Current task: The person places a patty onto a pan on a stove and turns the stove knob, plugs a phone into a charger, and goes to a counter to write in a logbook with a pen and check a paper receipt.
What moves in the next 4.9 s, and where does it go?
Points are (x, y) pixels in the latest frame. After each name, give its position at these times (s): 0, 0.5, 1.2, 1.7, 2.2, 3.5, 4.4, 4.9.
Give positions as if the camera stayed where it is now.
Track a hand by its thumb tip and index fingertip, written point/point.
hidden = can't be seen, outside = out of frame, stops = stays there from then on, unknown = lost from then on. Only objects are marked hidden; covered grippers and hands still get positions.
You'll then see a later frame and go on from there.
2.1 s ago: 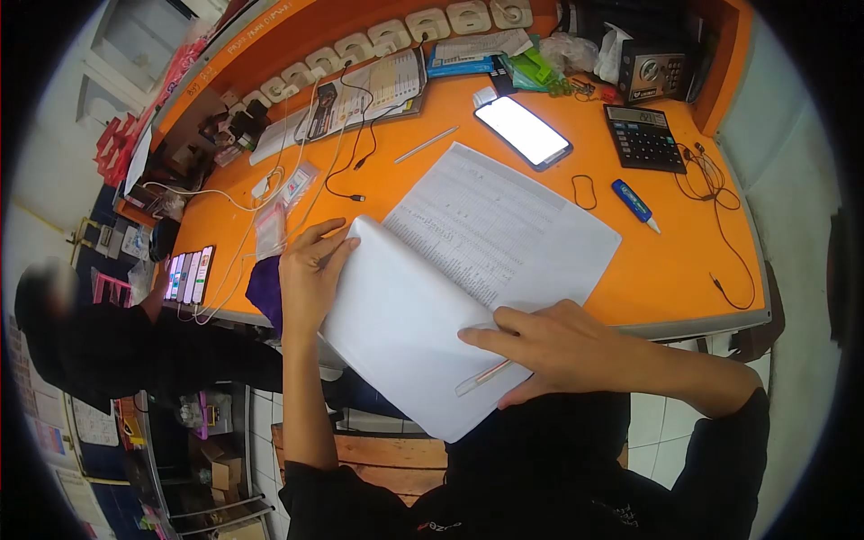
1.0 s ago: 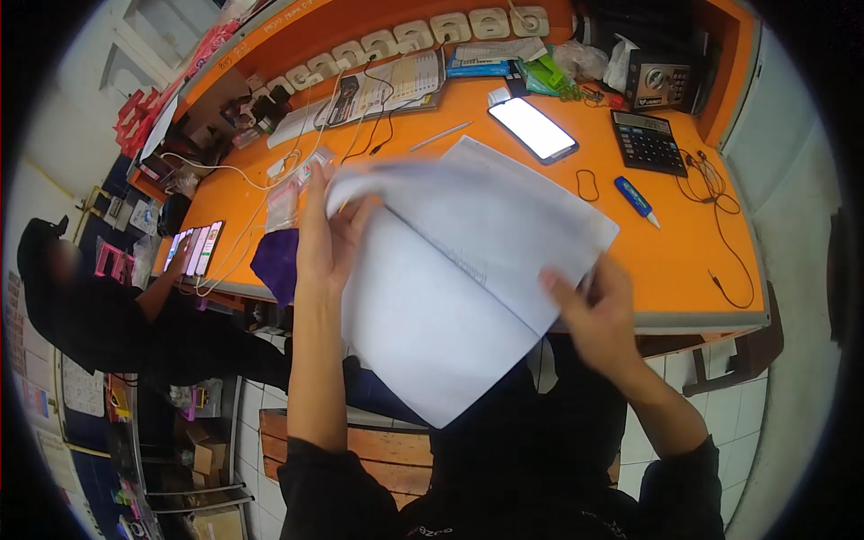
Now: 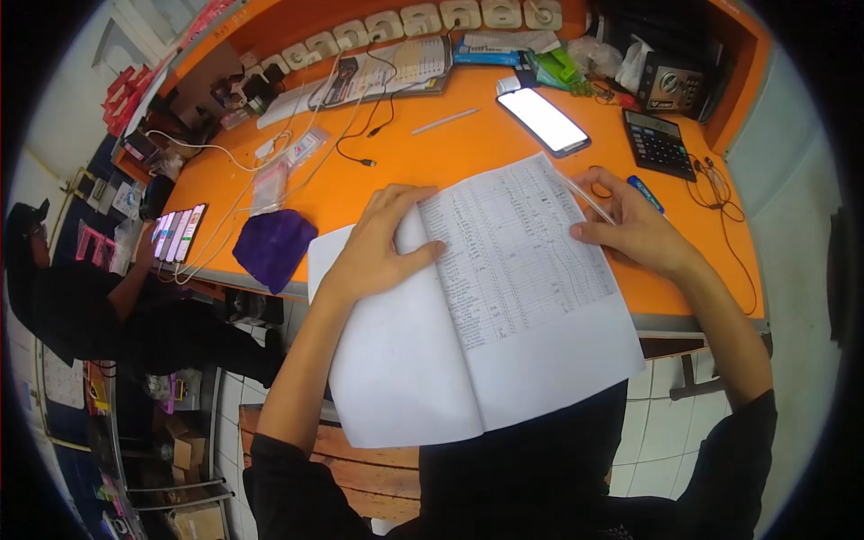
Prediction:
white paper logbook: (459, 308) (459, 285) (461, 274) (464, 288) (505, 312) (504, 283) (506, 269) (528, 267)
clear ballpoint pen with orange stripe: (589, 200) (561, 168) (557, 168) (561, 165) (575, 155) (592, 159) (580, 136) (589, 153)
left hand: (435, 250)/(432, 195) (430, 253)/(437, 198) (432, 264)/(451, 227) (432, 253)/(439, 223) (478, 264)/(480, 234) (484, 225)/(506, 183) (481, 190)/(482, 186) (458, 198)/(453, 186)
right hand: (576, 235)/(576, 194) (554, 207)/(549, 156) (554, 197)/(542, 167) (561, 198)/(551, 170) (585, 185)/(567, 171) (585, 183)/(574, 168) (587, 150)/(573, 158) (593, 142)/(580, 175)

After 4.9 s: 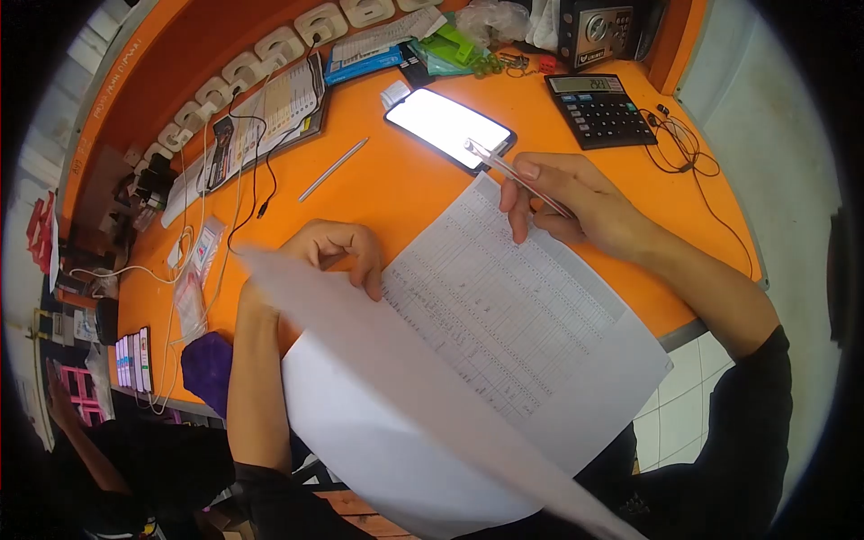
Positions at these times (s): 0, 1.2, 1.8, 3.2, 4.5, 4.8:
white paper logbook: (473, 371) (447, 388) (444, 381) (452, 371) (446, 377) (440, 370)
clear ballpoint pen with orange stripe: (520, 180) (507, 209) (505, 215) (501, 161) (506, 164) (509, 155)
left hand: (363, 303)/(354, 282) (345, 315)/(323, 311) (353, 313)/(331, 313) (386, 264)/(400, 254) (405, 265)/(393, 265) (394, 258)/(391, 252)
right hand: (522, 164)/(513, 213) (503, 235)/(514, 234) (502, 240)/(517, 241) (504, 182)/(491, 202) (497, 208)/(492, 205) (523, 200)/(515, 203)

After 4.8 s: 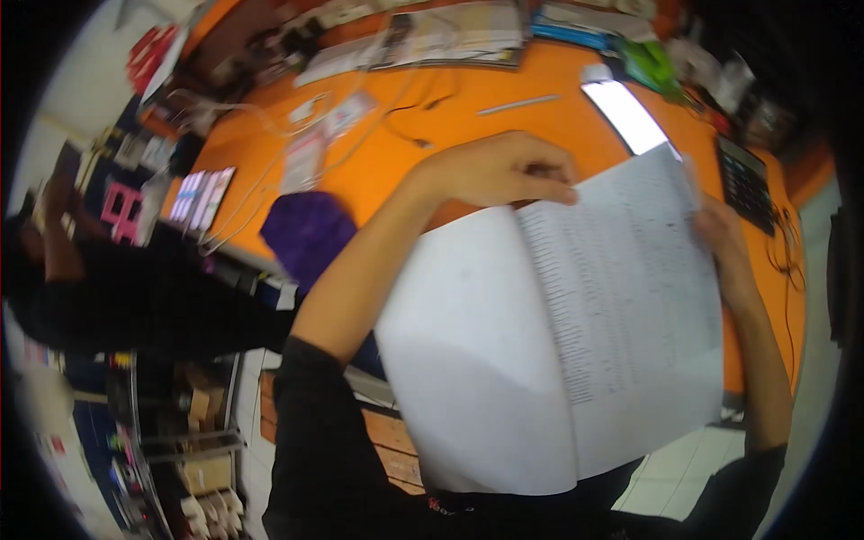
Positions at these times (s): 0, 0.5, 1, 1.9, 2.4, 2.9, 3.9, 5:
white paper logbook: (553, 324) (556, 327) (630, 347) (574, 312) (552, 312) stops
clear ballpoint pen with orange stripe: (690, 178) hidden hidden hidden hidden (773, 72) (804, 187) hidden
bunch of long handwritten receipt strips: (733, 89) (733, 89) (733, 89) (721, 68) (723, 42) (732, 127) (780, 244) hidden
crumpled clear plastic bag: (693, 62) (693, 62) (693, 62) (693, 62) outside (738, 60) (733, 96) hidden
left hand: (576, 205)/(566, 199) (499, 168)/(516, 140) (327, 150)/(341, 131) (580, 263)/(590, 237) (695, 144)/(685, 88) (735, 56)/(723, 50) (712, 151)/(714, 118) unknown
right hand: (690, 218)/(671, 218) (658, 355)/(620, 319) (692, 277)/(672, 246) (740, 55)/(735, 45) (746, 31)/(741, 28) (770, 91)/(761, 85) (788, 238)/(792, 196) unknown

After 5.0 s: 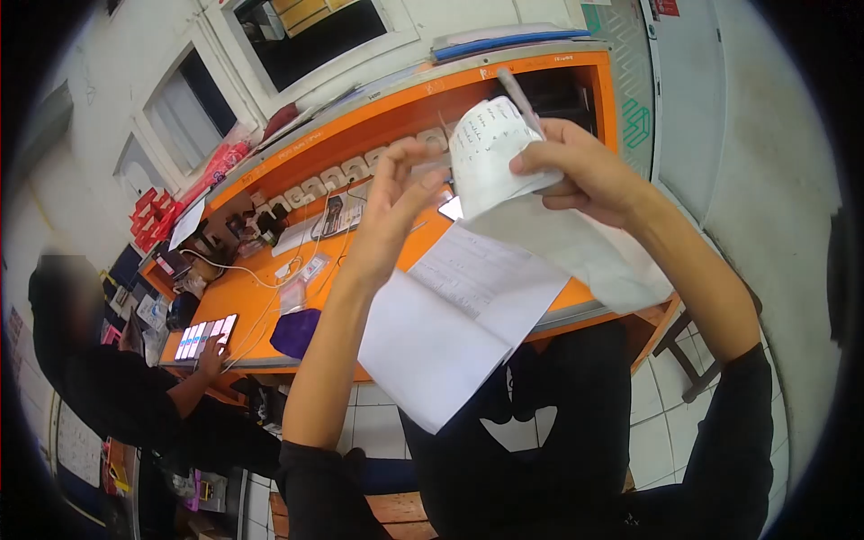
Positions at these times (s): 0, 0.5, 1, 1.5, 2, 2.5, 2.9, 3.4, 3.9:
clear ballpoint pen with orange stripe: (521, 103) (491, 113) (461, 185) (450, 212) (463, 229) (463, 232) (462, 234) (471, 254) (485, 283)
bunch of long handwritten receipt strips: (540, 216) (530, 274) (469, 273) (452, 270) (450, 267) (450, 265) (451, 271) (444, 270) (441, 267)
left hand: (438, 178)/(436, 154) (460, 196)/(459, 172) (432, 214)/(425, 185) (418, 212)/(427, 212) (409, 219)/(426, 226) (411, 223)/(428, 231) (408, 221)/(427, 227) stops
right hand: (512, 163)/(501, 158) (474, 157)/(466, 145) (450, 212)/(442, 199) (437, 230)/(438, 225) (451, 252)/(448, 244) (452, 253)/(449, 244) (451, 255)/(450, 245) (464, 276)/(466, 264) (473, 303)/(478, 297)

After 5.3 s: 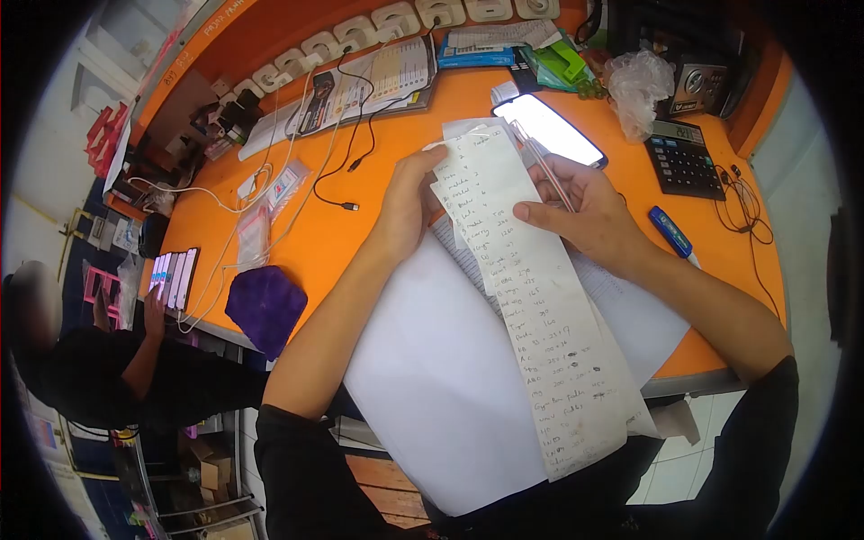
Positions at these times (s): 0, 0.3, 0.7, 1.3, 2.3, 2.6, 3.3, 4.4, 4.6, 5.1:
clear ballpoint pen with orange stripe: (545, 169) (546, 168) (578, 127) (575, 135) (583, 39) (613, 29) (545, 198) (762, 238) (734, 231) (595, 213)
bunch of long handwritten receipt strips: (540, 297) (538, 298) (525, 301) (482, 343) (516, 325) (511, 327) (511, 325) (491, 352) stops
left hand: (439, 144)/(472, 154) (448, 150)/(476, 160) (427, 163)/(442, 165) (386, 200)/(404, 194) (439, 197)/(450, 201) (441, 197)/(452, 204) (444, 195)/(451, 208) (428, 201)/(434, 197) (428, 201)/(433, 195) (418, 203)/(433, 200)
right hand: (518, 213)/(514, 186) (516, 212)/(515, 187) (567, 160)/(556, 169) (569, 152)/(559, 173) (599, 114)/(568, 106) (618, 46)/(584, 69) (530, 223)/(519, 224) (753, 260)/(755, 255) (675, 228)/(664, 211) (562, 193)/(542, 229)

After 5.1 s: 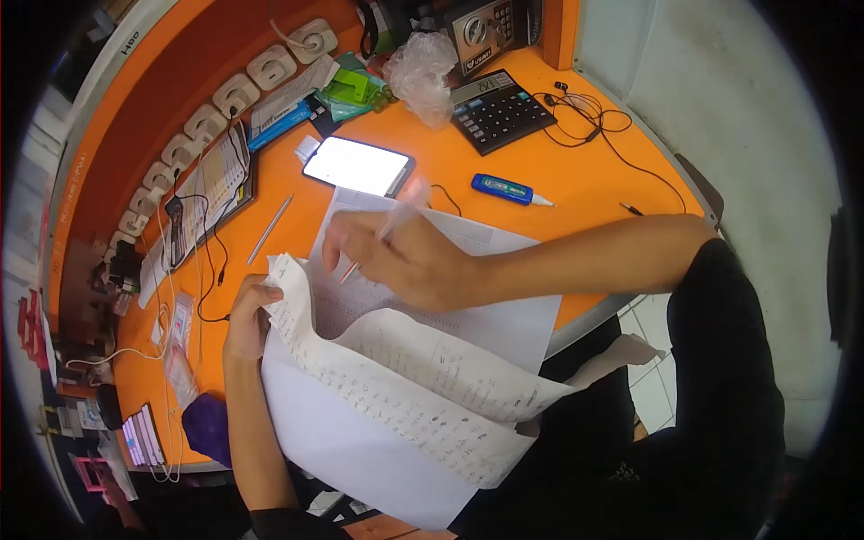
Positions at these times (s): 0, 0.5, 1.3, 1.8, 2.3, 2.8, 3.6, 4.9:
white paper logbook: (412, 351) (412, 351) (412, 351) (412, 351) (412, 351) (412, 351) (427, 362) (445, 357)
clear ballpoint pen with orange stripe: (385, 232) (380, 345) (393, 367) (368, 356) (371, 369) (368, 366) (374, 305) (367, 296)
bunch of long handwritten receipt strips: (398, 385) (371, 417) (347, 400) (360, 399) (358, 420) (356, 421) (346, 436) (345, 441)
left hand: (268, 292)/(282, 281) (266, 278)/(278, 274) (281, 285)/(289, 277) (274, 329)/(270, 291) (307, 381)/(231, 345) (315, 393)/(287, 357) (313, 417)/(281, 376) (301, 420)/(282, 376)
right hand: (339, 237)/(346, 273) (362, 372)/(328, 364) (390, 422)/(375, 408) (378, 406)/(359, 384) (393, 419)/(358, 402) (368, 408)/(327, 384) (379, 336)/(355, 310) (369, 323)/(339, 311)

